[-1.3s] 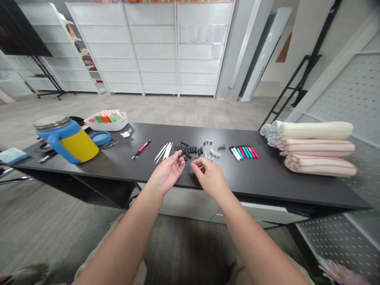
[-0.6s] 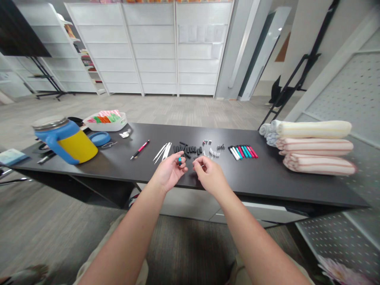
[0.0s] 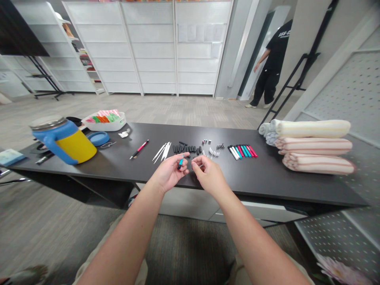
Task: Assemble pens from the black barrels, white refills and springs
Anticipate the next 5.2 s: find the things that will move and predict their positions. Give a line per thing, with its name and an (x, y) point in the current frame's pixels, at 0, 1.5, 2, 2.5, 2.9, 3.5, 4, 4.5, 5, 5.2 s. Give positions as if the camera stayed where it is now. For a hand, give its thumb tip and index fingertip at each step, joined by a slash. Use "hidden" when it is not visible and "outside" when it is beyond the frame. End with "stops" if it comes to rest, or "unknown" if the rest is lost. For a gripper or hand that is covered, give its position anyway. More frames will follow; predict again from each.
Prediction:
teal pen barrel with black grip: (181, 162) (182, 163) (182, 164) (181, 164) (182, 164) (182, 164) (186, 167) (186, 172) (184, 164) (183, 166)
left hand: (185, 157)/(189, 155) (186, 156)/(187, 153) (185, 158)/(187, 154) (185, 157)/(187, 153) (185, 157)/(187, 153) (185, 157)/(188, 153) (189, 157)/(189, 155) (194, 163)/(195, 154) (193, 161)/(200, 156) (191, 159)/(198, 154)
right hand: (193, 164)/(192, 165) (224, 142)/(222, 141) (209, 137)/(205, 136) (208, 138)/(204, 137) (208, 137)/(205, 136) (210, 133)/(206, 132) (201, 141)/(200, 141) (193, 160)/(190, 160) (193, 160)/(195, 167) (199, 155)/(199, 159)

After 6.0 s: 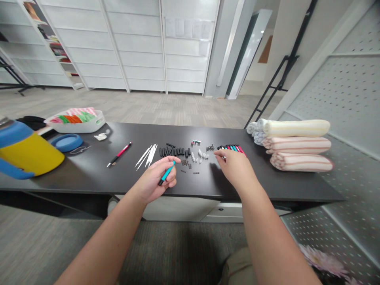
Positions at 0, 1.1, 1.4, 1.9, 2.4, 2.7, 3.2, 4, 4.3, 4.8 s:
teal pen barrel with black grip: (167, 173) (169, 177) (170, 179) (171, 182) (172, 181) (172, 180) (175, 175) (180, 168) stops
left hand: (174, 162)/(179, 163) (177, 164)/(181, 165) (180, 166)/(183, 167) (181, 169)/(184, 169) (181, 169)/(184, 169) (181, 168)/(184, 167) (182, 164)/(182, 163) (182, 159)/(177, 158) stops
right hand: (218, 157)/(214, 157) (206, 163)/(204, 163) (200, 167)/(201, 168) (198, 167)/(199, 169) (199, 169)/(199, 168) (198, 169)/(198, 165) (182, 176)/(186, 182) (177, 180)/(184, 190) (177, 180)/(183, 189) (175, 182)/(185, 190)

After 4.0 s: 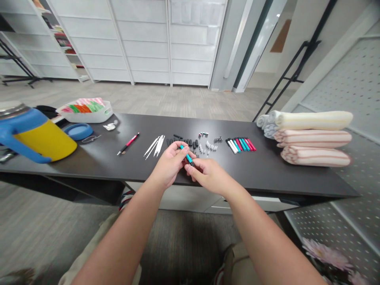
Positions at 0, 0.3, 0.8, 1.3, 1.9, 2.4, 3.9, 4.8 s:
right hand: (186, 169)/(193, 179) (186, 169)/(191, 178) (184, 170)/(193, 179) (181, 173)/(190, 179) stops

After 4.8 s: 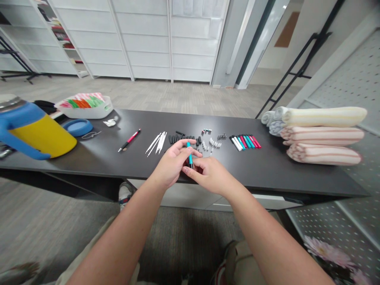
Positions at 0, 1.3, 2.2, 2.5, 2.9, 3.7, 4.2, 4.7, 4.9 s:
teal pen barrel with black grip: (191, 158) (189, 159) (190, 157) (190, 151) (190, 151) (196, 159) (190, 152) stops
left hand: (194, 148)/(195, 144) (195, 150)/(196, 146) (194, 147)/(194, 142) (189, 143)/(189, 142) (190, 143)/(187, 144) (200, 163)/(206, 155) (195, 159)/(200, 153) stops
right hand: (183, 170)/(196, 177) (183, 173)/(196, 180) (185, 169)/(198, 176) (192, 160)/(197, 173) (193, 159)/(199, 173) (194, 160)/(197, 171) (190, 164)/(192, 173) stops

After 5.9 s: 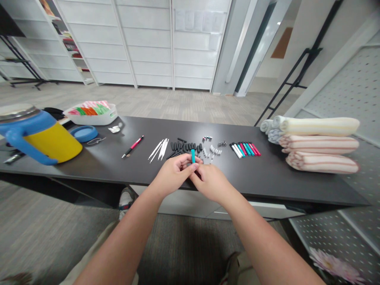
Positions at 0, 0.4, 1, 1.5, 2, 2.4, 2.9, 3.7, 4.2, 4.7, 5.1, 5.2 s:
teal pen barrel with black grip: (193, 157) (187, 160) (186, 163) (239, 141) (232, 156) (231, 153) (233, 152) stops
left hand: (198, 166)/(202, 162) (192, 160)/(193, 159) (186, 160)/(185, 165) (192, 158)/(193, 164) (191, 159)/(192, 165) (191, 159)/(192, 165) (192, 159)/(192, 165) (192, 159)/(193, 165) (192, 159)/(193, 165) (167, 146)/(169, 151) (129, 151)/(126, 154) (129, 149)/(127, 152)
right hand: (189, 171)/(192, 180) (193, 166)/(192, 171) (187, 170)/(185, 162) (234, 144)/(232, 135) (235, 162)/(234, 157) (236, 159)/(236, 158) (237, 158)/(236, 158) (238, 156)/(238, 159) (238, 158)/(239, 159) (234, 149)/(238, 155) (213, 154)/(220, 165) (211, 155)/(218, 166)

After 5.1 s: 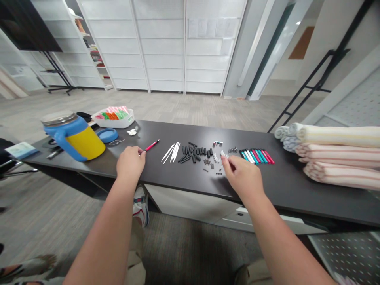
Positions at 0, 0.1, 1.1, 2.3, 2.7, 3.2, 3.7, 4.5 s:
pink pen with black grip: (149, 147) (149, 147) (205, 181) (199, 167) stops
left hand: (144, 153)/(142, 155) (145, 151)/(143, 153) (204, 184)/(217, 181) (199, 172)/(197, 167) stops
right hand: (224, 159)/(230, 170) (223, 160)/(229, 171) (218, 171)/(214, 176) (206, 171)/(203, 168) (206, 170)/(204, 167) (209, 169)/(207, 169) (241, 161)/(237, 163) (238, 161)/(237, 160)

